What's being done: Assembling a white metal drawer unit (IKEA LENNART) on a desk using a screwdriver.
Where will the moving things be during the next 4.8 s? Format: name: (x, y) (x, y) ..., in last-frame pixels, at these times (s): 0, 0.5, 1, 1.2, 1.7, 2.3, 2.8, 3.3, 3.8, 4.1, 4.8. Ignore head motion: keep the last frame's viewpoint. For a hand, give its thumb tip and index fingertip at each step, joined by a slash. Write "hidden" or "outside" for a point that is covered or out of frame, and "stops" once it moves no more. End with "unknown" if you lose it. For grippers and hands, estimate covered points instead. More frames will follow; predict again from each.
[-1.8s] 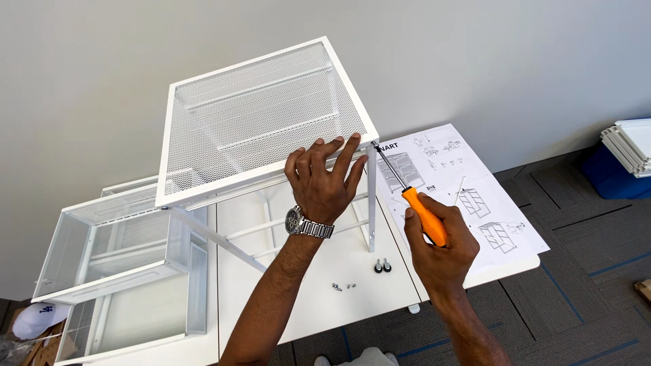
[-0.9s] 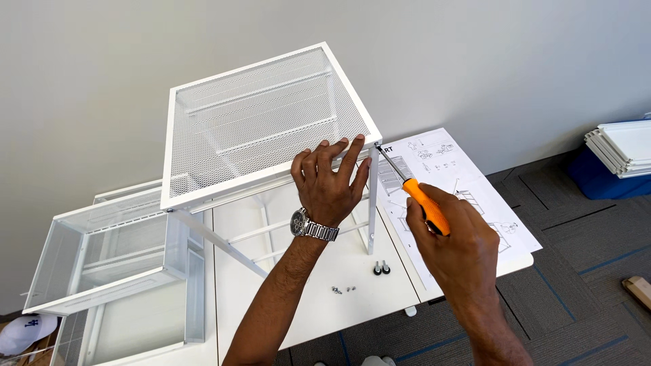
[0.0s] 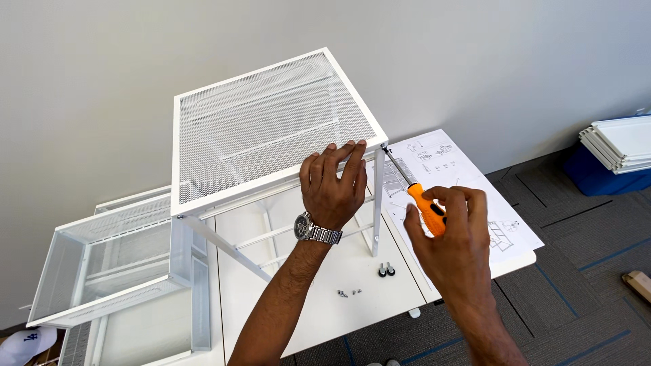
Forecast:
orange-handled screwdriver: (416, 191) (412, 190) (421, 185) (418, 186) (428, 178) (421, 184) (415, 185) (421, 186) (415, 189) (421, 186) (423, 183)
right hand: (413, 207)/(428, 194) (415, 202)/(422, 195) (425, 200)/(437, 181) (419, 198)/(424, 182) (442, 189)/(441, 174) (428, 208)/(433, 189) (416, 204)/(422, 186) (426, 200)/(432, 184) (420, 207)/(427, 193) (425, 193)/(438, 175) (430, 198)/(440, 180)

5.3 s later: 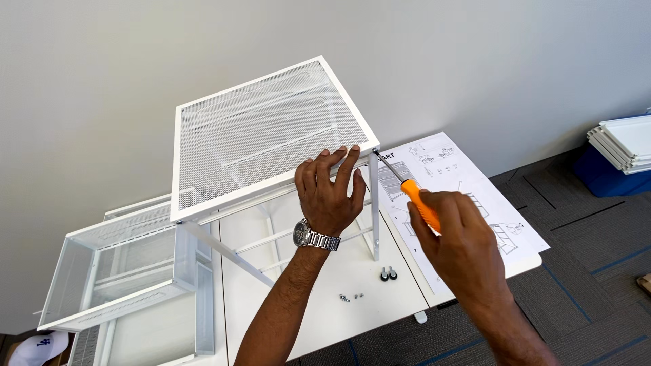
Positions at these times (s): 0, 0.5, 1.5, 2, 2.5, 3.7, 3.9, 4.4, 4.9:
right hand: (414, 209)/(425, 200) (413, 206)/(411, 191) (416, 192)/(422, 185) (416, 198)/(420, 187) (420, 213)/(419, 191) (421, 204)/(416, 190) (416, 198)/(417, 184) (416, 203)/(418, 191) (420, 208)/(416, 192)

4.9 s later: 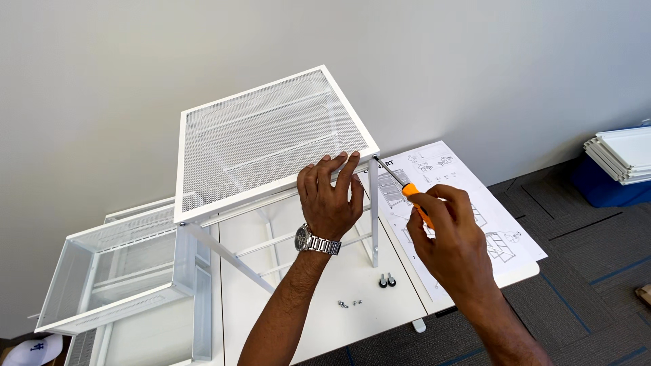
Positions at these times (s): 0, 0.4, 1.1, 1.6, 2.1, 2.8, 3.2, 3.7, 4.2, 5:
right hand: (419, 212)/(415, 197) (412, 208)/(417, 187) (407, 210)/(414, 192) (413, 201)/(419, 191) (418, 204)/(411, 201) (418, 202)/(410, 196) (413, 200)/(410, 192) (406, 203)/(414, 188) (407, 205)/(415, 184) (412, 198)/(419, 188)

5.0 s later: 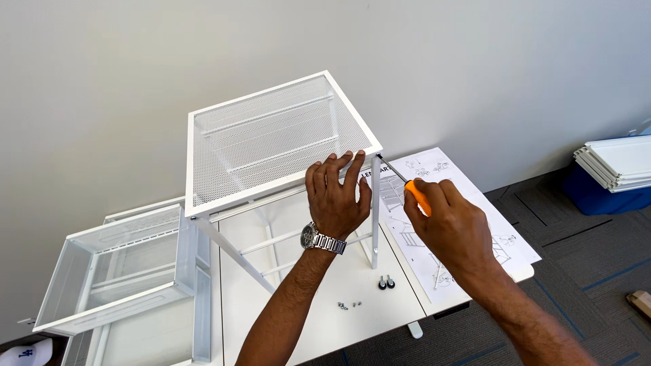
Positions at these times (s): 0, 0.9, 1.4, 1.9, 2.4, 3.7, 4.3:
orange-handled screwdriver: (410, 186) (405, 186) (406, 186) (426, 193) (426, 194) (357, 235) (451, 132)
white metal drawer unit frame with mesh top: (285, 179) (285, 179) (284, 180) (287, 184) (303, 187) (285, 179) (329, 196)
left hand: (360, 177)/(363, 153) (358, 176)/(362, 151) (359, 178)/(363, 152) (355, 177)/(363, 153) (317, 199)/(311, 183) (128, 210)/(148, 209) (218, 220)/(236, 218)
right hand: (413, 195)/(420, 186) (408, 195)/(411, 187) (409, 193)/(415, 183) (428, 199)/(435, 186) (408, 190)/(398, 189) (325, 238)/(316, 223) (422, 125)/(415, 119)

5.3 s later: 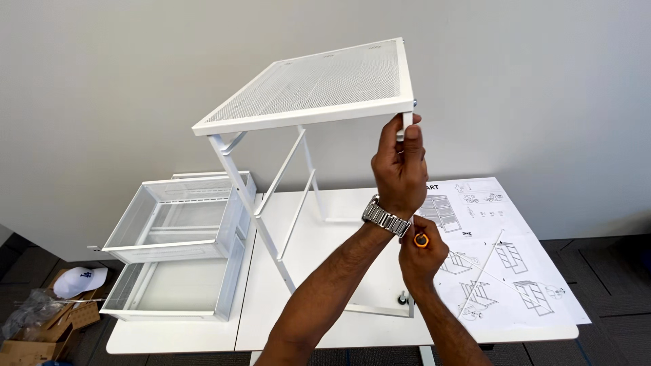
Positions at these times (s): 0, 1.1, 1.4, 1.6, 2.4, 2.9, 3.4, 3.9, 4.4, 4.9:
orange-handled screwdriver: (421, 239) (456, 180) (430, 217) (396, 238) (430, 221) (444, 222) (436, 218) (433, 224) (429, 229) (435, 234)
white metal drawer unit frame with mesh top: (331, 173) (345, 171) (319, 174) (320, 169) (336, 162) (345, 168) (342, 165) (345, 178) (346, 184) (358, 188)
left hand: (410, 131)/(418, 121) (319, 165)/(312, 133) (352, 161)/(346, 134) (373, 157)/(362, 133) (373, 171)/(377, 139) (237, 193)/(267, 208) (244, 197)/(269, 212) (256, 204)/(281, 220) (262, 211)/(283, 227) (273, 210)/(292, 227)
right hand: (411, 222)/(409, 221) (441, 163)/(440, 174) (412, 202)/(409, 210) (380, 229)/(372, 228) (419, 199)/(411, 211) (432, 201)/(421, 218) (425, 201)/(414, 212) (422, 212)/(413, 218) (418, 217)/(410, 222) (423, 222)/(414, 228)

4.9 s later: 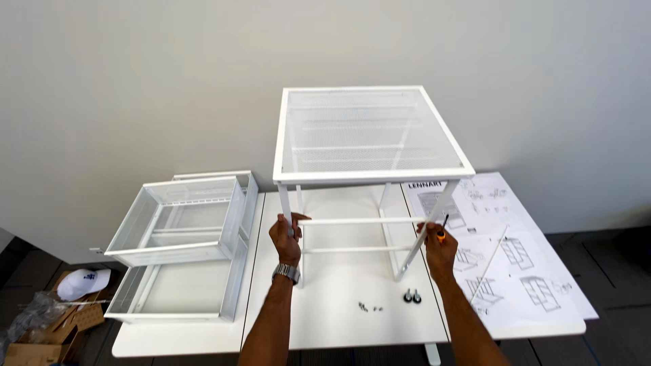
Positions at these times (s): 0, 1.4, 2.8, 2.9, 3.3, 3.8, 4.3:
orange-handled screwdriver: (441, 233) (487, 185) (480, 188) stops
left hand: (277, 212)/(297, 229) (287, 177)/(293, 184) (263, 174)/(305, 182) (269, 169)/(307, 181) (268, 168)/(298, 188) (266, 164)/(293, 185) (268, 169)/(296, 190)
right hand: (429, 220)/(420, 227) (481, 166)/(460, 177) (481, 168)/(454, 178) (476, 167)/(453, 178) (476, 166)/(453, 178) (466, 171)/(452, 177) (475, 167)/(451, 178)

